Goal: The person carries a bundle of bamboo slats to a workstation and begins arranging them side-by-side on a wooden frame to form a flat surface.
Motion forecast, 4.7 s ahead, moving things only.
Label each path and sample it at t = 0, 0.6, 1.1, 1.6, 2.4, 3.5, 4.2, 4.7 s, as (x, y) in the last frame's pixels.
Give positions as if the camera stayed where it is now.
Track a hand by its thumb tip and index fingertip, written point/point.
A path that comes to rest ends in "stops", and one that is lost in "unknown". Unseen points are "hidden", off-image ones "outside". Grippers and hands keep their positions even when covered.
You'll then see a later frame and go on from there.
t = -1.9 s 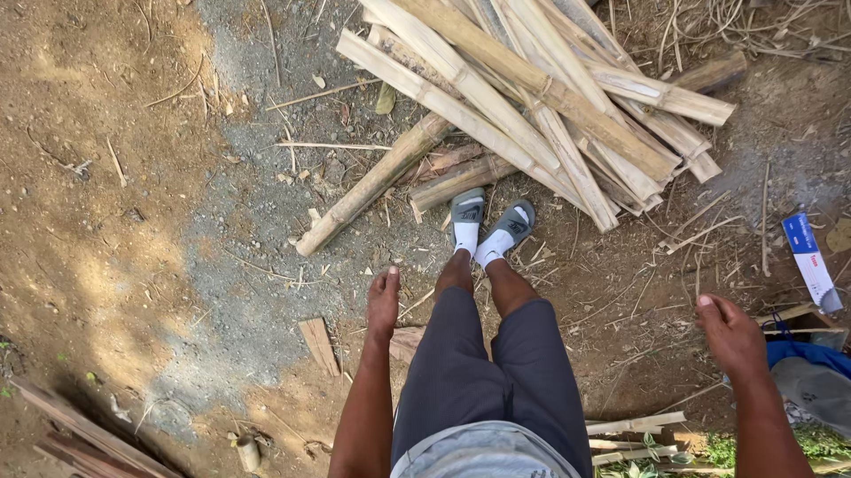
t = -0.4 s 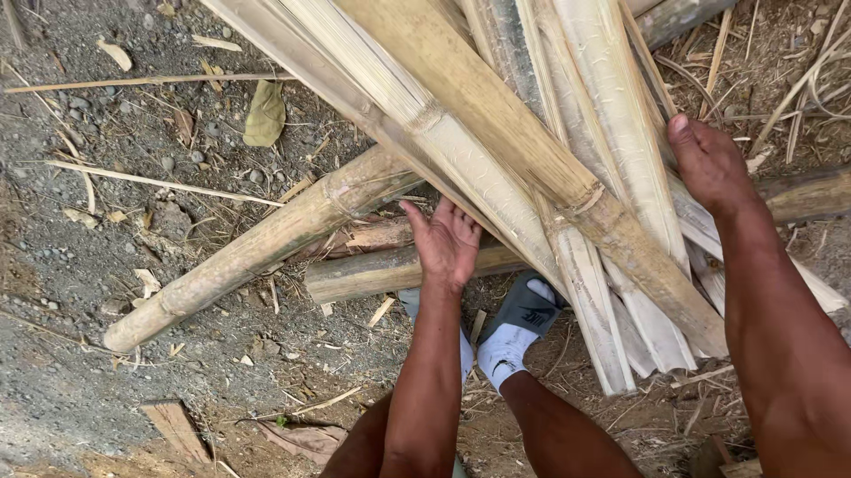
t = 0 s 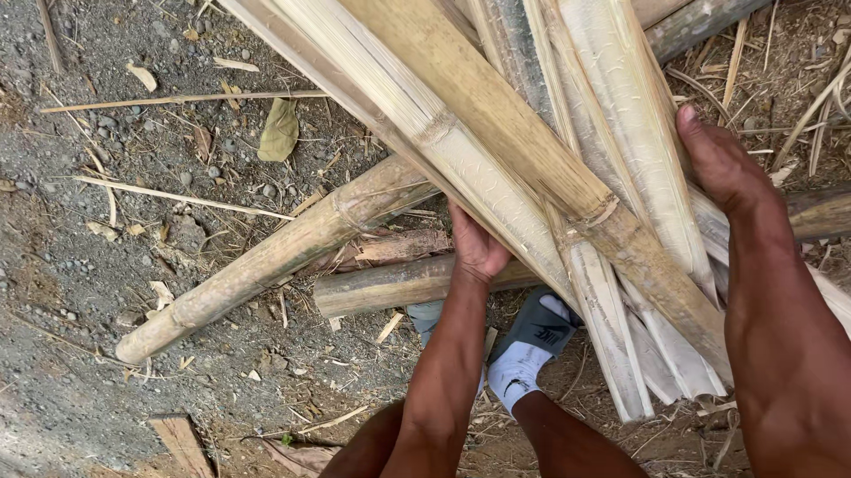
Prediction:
bundle of split bamboo slats: (539, 146) (540, 153) (605, 324) outside outside outside outside outside
left hand: (447, 192)/(495, 174) (482, 190)/(530, 184) (505, 316)/(573, 307) outside outside outside outside outside
right hand: (688, 114)/(666, 139) (662, 138)/(647, 139) (734, 305)/(713, 286) outside unknown

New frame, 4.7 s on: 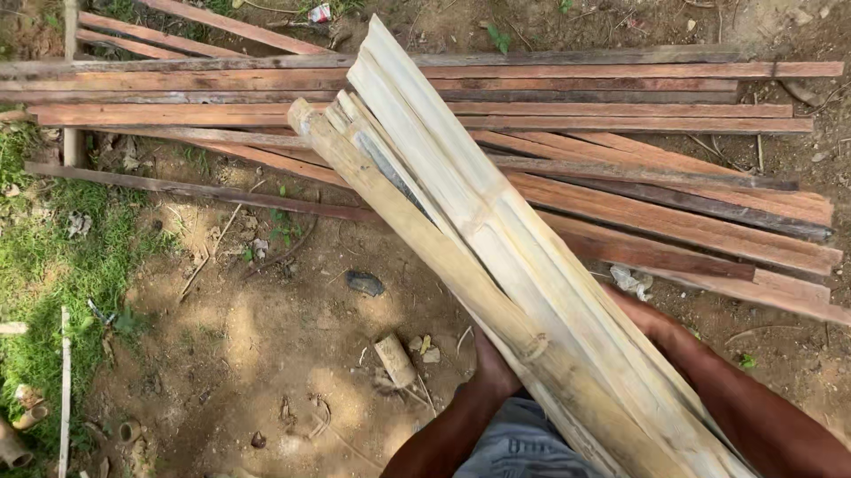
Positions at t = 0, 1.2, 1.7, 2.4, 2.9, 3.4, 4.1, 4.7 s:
bundle of split bamboo slats: (512, 272) outside outside outside outside outside hidden hidden
left hand: (477, 320)/(533, 313) outside outside outside outside outside unknown
right hand: (591, 312)/(577, 299) outside outside outside outside unknown

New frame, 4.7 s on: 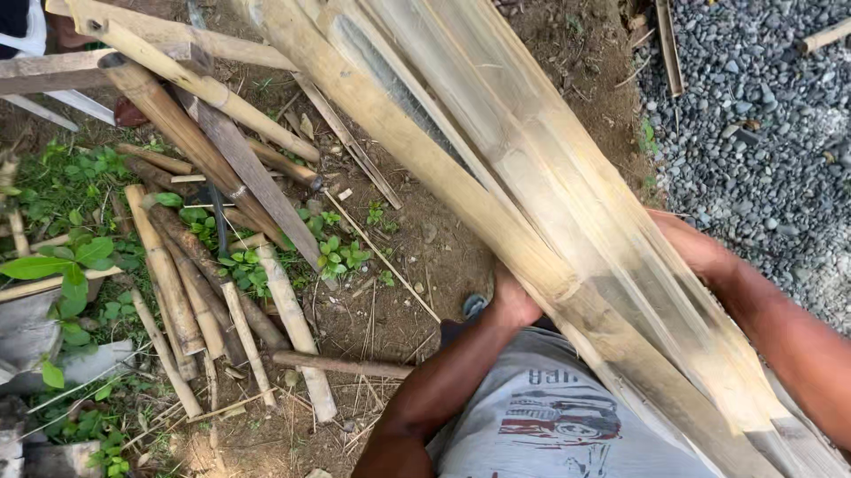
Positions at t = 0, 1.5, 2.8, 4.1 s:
bundle of split bamboo slats: (545, 212) outside outside outside
left hand: (506, 237)/(553, 225) outside outside outside
right hand: (639, 216)/(616, 208) outside outside outside

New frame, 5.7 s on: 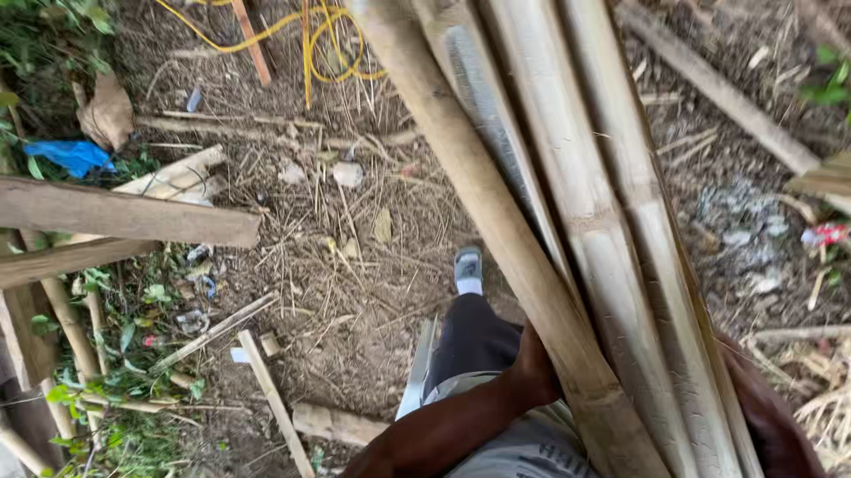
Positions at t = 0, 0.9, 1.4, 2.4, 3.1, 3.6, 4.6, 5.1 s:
bundle of split bamboo slats: (592, 246) outside outside outside outside outside stops
left hand: (543, 305)/(582, 310) outside outside outside outside outside outside outside
right hand: (712, 341)/(694, 319) outside outside outside outside outside outside outside

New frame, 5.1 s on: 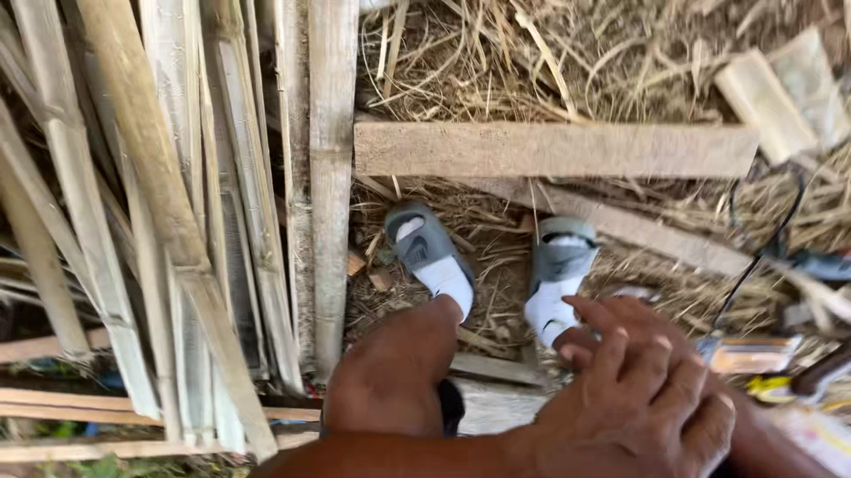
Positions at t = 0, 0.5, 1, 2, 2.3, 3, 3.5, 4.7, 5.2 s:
short wooden plank: (552, 150) (552, 150) (552, 150) (555, 130) (566, 134) outside (670, 3) stops
left hand: (722, 435)/(741, 406) outside/(556, 476) (405, 285)/(382, 221) (471, 159)/(480, 86) (490, 143)/(513, 78) outside (352, 255)/(304, 240) outside outside
right hand: (575, 345)/(576, 293) (704, 356)/(741, 329) (694, 302)/(741, 259) (654, 186)/(677, 120) (675, 195)/(695, 132) (744, 89)/(821, 34) unknown

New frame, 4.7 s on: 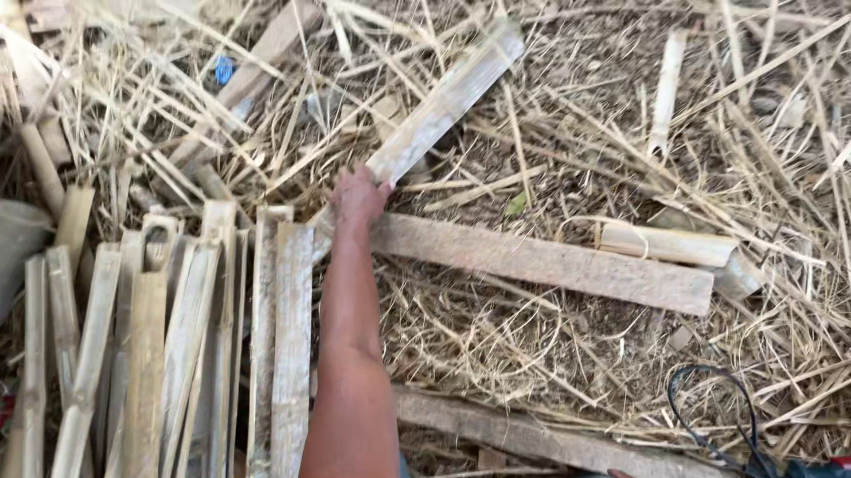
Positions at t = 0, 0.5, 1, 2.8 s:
weathered white-speckled bamboo slat: (419, 133) (385, 90) (330, 332) outside
left hand: (391, 184)/(362, 165) (360, 167)/(331, 166) (291, 288)/(225, 249) outside/(318, 399)
right hand: outside/(601, 445) outside/(593, 441) outside outside

